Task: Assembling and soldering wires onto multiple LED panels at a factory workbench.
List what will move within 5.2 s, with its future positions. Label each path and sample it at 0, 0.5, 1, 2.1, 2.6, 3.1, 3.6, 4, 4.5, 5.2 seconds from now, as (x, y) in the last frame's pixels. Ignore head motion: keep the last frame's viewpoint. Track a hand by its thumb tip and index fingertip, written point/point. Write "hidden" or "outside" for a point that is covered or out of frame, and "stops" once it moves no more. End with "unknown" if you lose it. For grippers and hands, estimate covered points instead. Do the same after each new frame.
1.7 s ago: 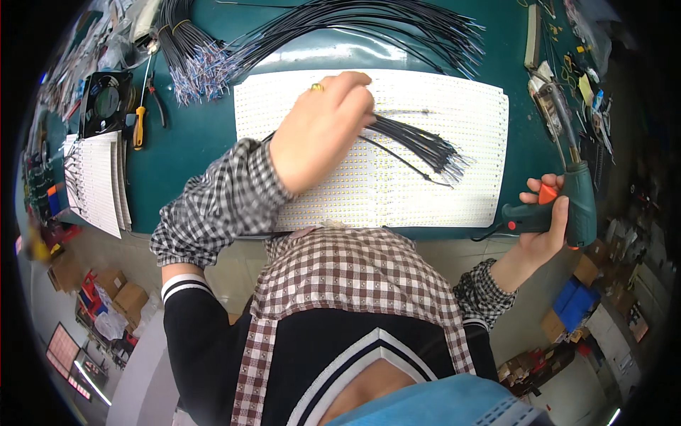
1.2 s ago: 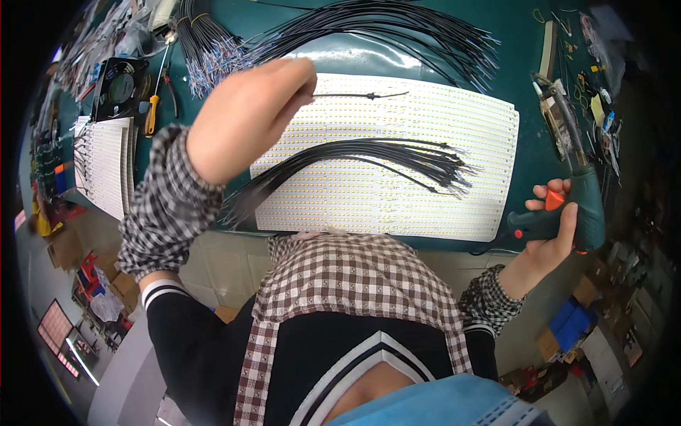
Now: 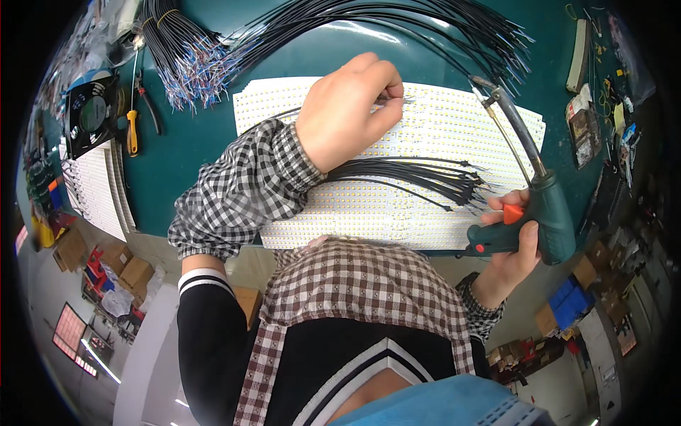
green soldering gun: (547, 198) (532, 203) (529, 198) (529, 147) (549, 183) (525, 196) (521, 193) (518, 194) (511, 192) (508, 188)
single black wire: (285, 113) (288, 105) (290, 103) (305, 148) (279, 100) (291, 92) stops
left hand: (395, 101)/(391, 92) (401, 96)/(397, 87) (402, 99)/(398, 90) (430, 164)/(435, 153) (396, 93)/(392, 83) (406, 94)/(401, 86) (406, 94)/(403, 87) (405, 93)/(403, 86) stops
right hand: (532, 226)/(523, 187) (519, 230)/(514, 193) (517, 224)/(512, 189) (464, 160)/(495, 135) (530, 205)/(521, 174) (513, 223)/(505, 189) (510, 219)/(502, 187) (504, 221)/(498, 188) (492, 217)/(493, 187) (486, 215)/(489, 186)

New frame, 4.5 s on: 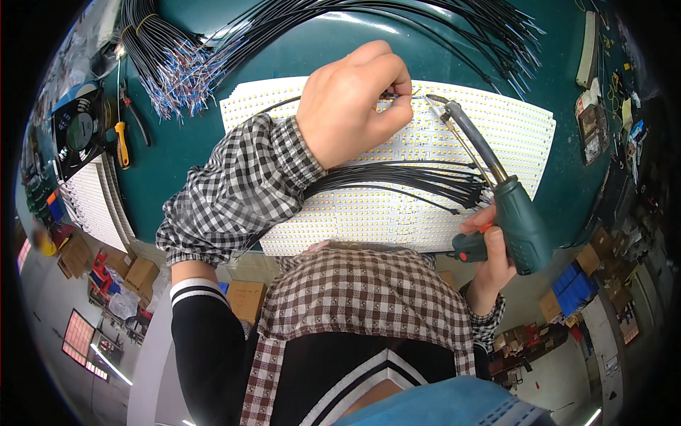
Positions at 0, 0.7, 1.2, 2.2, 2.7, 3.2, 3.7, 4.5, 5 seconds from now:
green soldering gun: (513, 201) (510, 198) (516, 201) (519, 200) (524, 199) (529, 199) (527, 198) (513, 195) (510, 194)
left hand: (399, 97)/(396, 90) (399, 94)/(397, 89) (399, 95)/(396, 90) (400, 94)/(396, 88) (401, 94)/(397, 87) (407, 92)/(403, 82) stops
right hand: (492, 228)/(494, 194) (486, 226)/(490, 193) (495, 226)/(497, 194) (494, 227)/(497, 195) (506, 225)/(505, 190) (513, 222)/(511, 188) (513, 223)/(509, 189) (490, 224)/(493, 190) (488, 223)/(482, 207)

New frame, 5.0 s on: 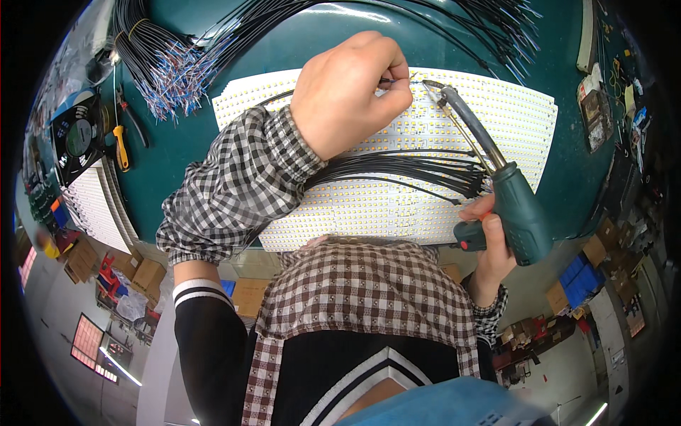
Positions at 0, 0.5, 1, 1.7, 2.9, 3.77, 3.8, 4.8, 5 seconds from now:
green soldering gun: (510, 186) (508, 186) (521, 192) (551, 214) (560, 224) (552, 206) (552, 205) (528, 157) (513, 159)
single black wire: (275, 97) (275, 97) (275, 96) (262, 89) stops
single black wire: hidden hidden hidden hidden (355, 106) (371, 139) (374, 142) (398, 184) (388, 171)
left hand: (399, 81)/(394, 74) (399, 79)/(394, 74) (400, 79)/(394, 74) (395, 156)/(392, 149) (343, 105)/(338, 97) (404, 134)/(399, 122) (406, 140)/(402, 127) (443, 184)/(440, 175) (432, 173)/(429, 166)
right hand: (486, 216)/(481, 200) (483, 215)/(485, 190) (496, 221)/(499, 186) (537, 239)/(529, 197) (547, 250)/(542, 207) (538, 242)/(526, 192) (537, 240)/(524, 190) (456, 181)/(497, 141) (447, 186)/(485, 153)

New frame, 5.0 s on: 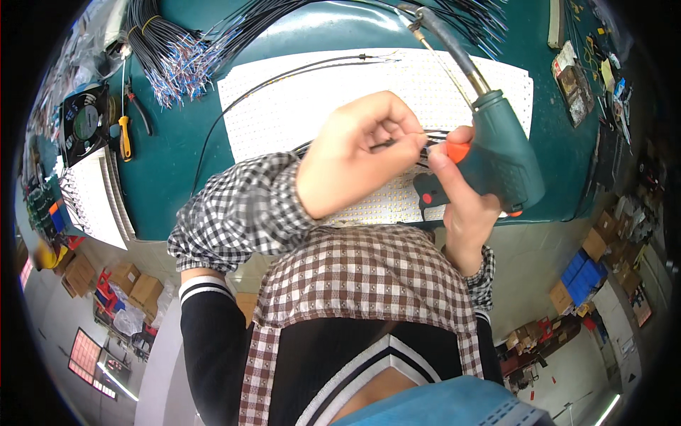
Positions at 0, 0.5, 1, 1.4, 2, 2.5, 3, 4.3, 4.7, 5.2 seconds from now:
green soldering gun: (496, 128) (527, 174) (505, 174) (498, 171) (499, 173) (493, 169) (495, 171) (514, 167) (505, 171) (497, 168)
single black wire: (378, 146) (361, 80) (365, 77) (369, 77) hidden hidden hidden (283, 99) stops
left hand: (420, 145)/(416, 139) (381, 82)/(374, 78) stops
right hand: (436, 160)/(468, 126) (495, 195)/(497, 173) (487, 198)/(480, 178) (479, 195)/(472, 185) (480, 196)/(471, 191) (474, 194)/(467, 188) (472, 193)/(468, 189) (496, 191)/(494, 167) (490, 194)/(478, 179) (473, 193)/(470, 182)

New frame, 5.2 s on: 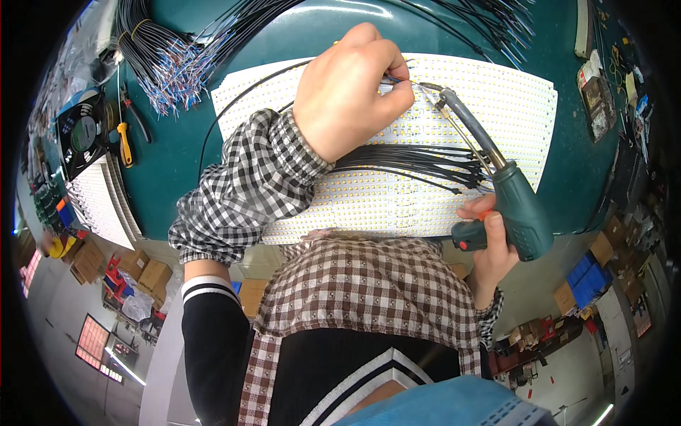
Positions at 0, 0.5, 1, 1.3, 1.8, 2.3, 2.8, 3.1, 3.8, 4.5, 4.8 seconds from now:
green soldering gun: (512, 185) (510, 183) (514, 185) (518, 185) (540, 196) (555, 208) (563, 207) (559, 206) (535, 195) (511, 196) (506, 195)
single black wire: (286, 106) (287, 106) (288, 105) (288, 105) (272, 99) stops
single black wire: hidden hidden hidden hidden hidden (388, 126) (341, 118) (296, 120) (275, 111) stops
right hand: (485, 211)/(482, 197) (490, 209)/(480, 202) (496, 209)/(483, 204) (501, 209)/(486, 205) (522, 220)/(512, 204) (537, 227)/(527, 209) (546, 227)/(535, 208) (541, 230)/(540, 193) (518, 222)/(516, 188) (490, 220)/(483, 208) (477, 219)/(480, 205)

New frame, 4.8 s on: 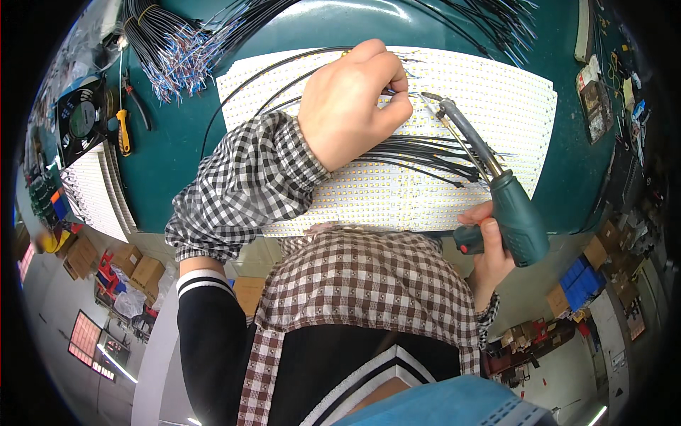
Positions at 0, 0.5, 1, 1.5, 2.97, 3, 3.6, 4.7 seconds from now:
green soldering gun: (508, 194) (506, 193) (510, 195) (526, 195) (515, 195) (514, 195) (506, 190) (551, 207)
right hand: (479, 217)/(482, 203) (481, 216)/(477, 209) (486, 217)/(481, 208) (510, 218)/(501, 193) (492, 217)/(488, 202) (489, 216)/(488, 200) (476, 213)/(481, 201) (532, 224)/(524, 205)

